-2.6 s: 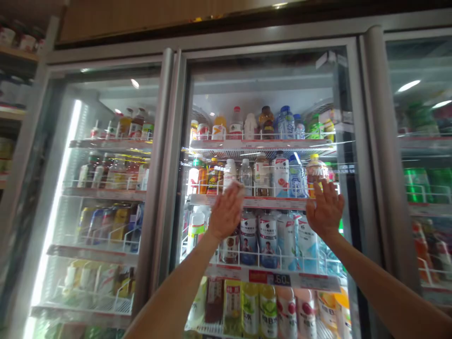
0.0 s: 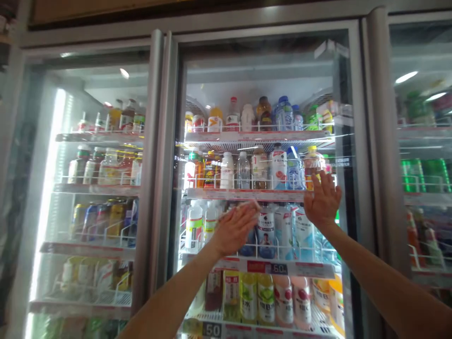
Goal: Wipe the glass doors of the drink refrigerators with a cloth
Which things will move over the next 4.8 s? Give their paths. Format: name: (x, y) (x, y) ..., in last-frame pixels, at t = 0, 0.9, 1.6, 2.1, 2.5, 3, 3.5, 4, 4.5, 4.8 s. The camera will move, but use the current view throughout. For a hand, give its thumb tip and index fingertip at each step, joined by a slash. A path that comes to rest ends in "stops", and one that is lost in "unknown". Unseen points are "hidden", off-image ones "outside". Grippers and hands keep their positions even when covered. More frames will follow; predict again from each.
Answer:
small white cloth: (250, 208) (248, 220) (214, 175) (220, 171) (202, 159) (209, 177) (242, 163) (281, 147) (269, 149) (291, 148)
left hand: (240, 224)/(250, 211) (235, 238)/(246, 226) (228, 198)/(229, 181) (234, 194)/(235, 177) (224, 177)/(222, 161) (219, 194)/(218, 177) (243, 186)/(244, 165) (216, 188)/(208, 169) stops
right hand: (305, 192)/(312, 174) (305, 192)/(313, 173) (306, 192)/(312, 174) (305, 191)/(312, 174) (305, 191)/(312, 175) (305, 191)/(312, 174) (253, 188)/(245, 173) (281, 163)/(276, 149) (273, 161)/(268, 149) (284, 165)/(284, 151)

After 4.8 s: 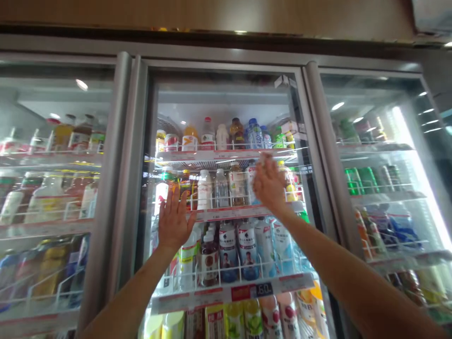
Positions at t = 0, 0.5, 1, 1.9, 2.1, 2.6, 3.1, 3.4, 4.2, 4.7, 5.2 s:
small white cloth: (264, 166) (261, 179) (260, 183) (304, 200) (239, 230) (251, 240) (253, 271) (317, 270) (315, 308) (277, 296) (212, 292)
left hand: (195, 212)/(186, 191) (195, 211)/(186, 191) (195, 213)/(186, 195) (193, 228)/(187, 209) (193, 229)/(187, 210) (192, 247)/(186, 228) (197, 274)/(189, 252) (196, 314)/(189, 288) outside/(192, 320) outside/(187, 333) outside
right hand: (259, 182)/(258, 169) (259, 197)/(256, 184) (255, 200)/(254, 186) (287, 214)/(290, 200) (248, 245)/(241, 231) (256, 259)/(251, 243) (261, 289)/(253, 270) (297, 286)/(300, 265) (313, 330)/(304, 303) (271, 321)/(263, 299) (222, 332)/(207, 314)

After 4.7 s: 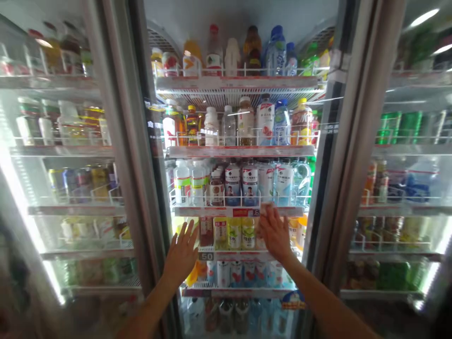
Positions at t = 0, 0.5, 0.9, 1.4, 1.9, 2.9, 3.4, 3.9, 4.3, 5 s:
small white cloth: (266, 214) (214, 206) (183, 214) (160, 211) (195, 168) (292, 175) (275, 174) (268, 168) (251, 167) (302, 151)
left hand: (194, 245)/(197, 225) (170, 260)/(176, 236) (151, 267)/(158, 242) (144, 256)/(146, 231) (163, 218)/(161, 198) (203, 183)/(196, 166) (203, 184)/(196, 165) (208, 185)/(196, 166) (206, 187)/(195, 168) (203, 182)/(196, 161)
right hand: (258, 226)/(254, 214) (221, 227)/(210, 217) (198, 229)/(182, 221) (171, 226)/(153, 217) (201, 193)/(189, 181) (280, 189)/(280, 174) (278, 186)/(277, 171) (272, 181)/(268, 167) (254, 180)/(251, 168) (279, 161)/(288, 147)

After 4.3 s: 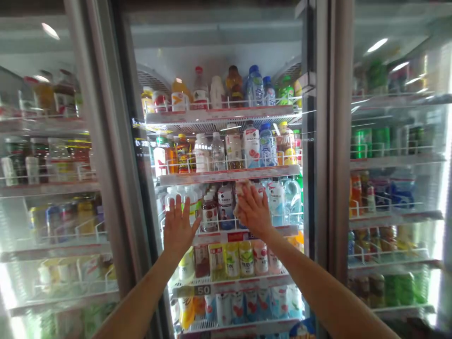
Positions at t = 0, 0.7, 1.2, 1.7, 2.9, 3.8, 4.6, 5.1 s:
small white cloth: (243, 193) (289, 176) (255, 168) (245, 178) (277, 152) (286, 134) (234, 140) (223, 118)
left hand: (199, 217)/(188, 198) (196, 212)/(189, 191) (195, 211)/(187, 191) (208, 196)/(197, 171) (206, 197)/(197, 174) (205, 198)/(197, 174) (184, 184)/(171, 157) (166, 188)/(156, 161)
right hand: (248, 206)/(243, 194) (269, 186)/(276, 172) (252, 183)/(252, 166) (253, 188)/(249, 173) (264, 171)/(266, 155) (268, 151)/(272, 135) (225, 162)/(221, 147) (209, 138)/(209, 121)

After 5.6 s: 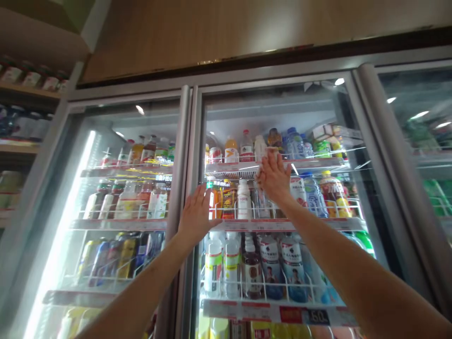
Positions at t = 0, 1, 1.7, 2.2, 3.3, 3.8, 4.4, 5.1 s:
small white cloth: (269, 159) (324, 148) (210, 175) (206, 193) (289, 188) (305, 208) (314, 204) (337, 221)
left hand: (217, 216)/(210, 189) (231, 197)/(220, 171) unknown
right hand: (256, 176)/(255, 162) (307, 158)/(308, 146) (214, 187)/(207, 176) (211, 202)/(201, 193) (289, 209)/(282, 195) (310, 222)/(301, 208) (314, 222)/(304, 207) (336, 240)/(326, 222)

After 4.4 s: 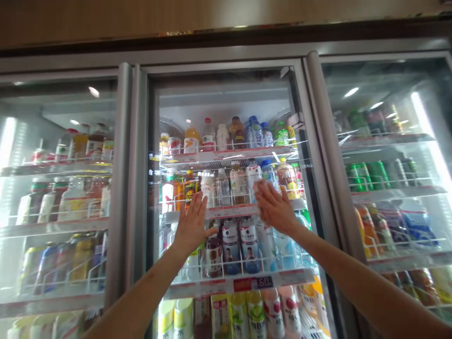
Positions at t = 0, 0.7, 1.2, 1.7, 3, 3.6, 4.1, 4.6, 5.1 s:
small white cloth: (261, 191) (280, 204) (253, 235) (225, 234) (148, 267) (211, 278) (277, 239) (312, 222) (290, 249)
left hand: (213, 224)/(207, 196) (212, 243)/(205, 212) (210, 250)/(205, 221) (198, 256)/(194, 226) (142, 285)/(136, 252) (179, 293)/(176, 260) (239, 292)/(234, 258) (272, 280)/(272, 254) (292, 256)/(289, 236)
right hand: (260, 207)/(253, 194) (278, 221)/(270, 207) (263, 242)/(252, 232) (232, 245)/(222, 234) (159, 277)/(144, 268) (223, 290)/(208, 282) (279, 266)/(271, 252) (299, 243)/(300, 226) (315, 241)/(315, 223)

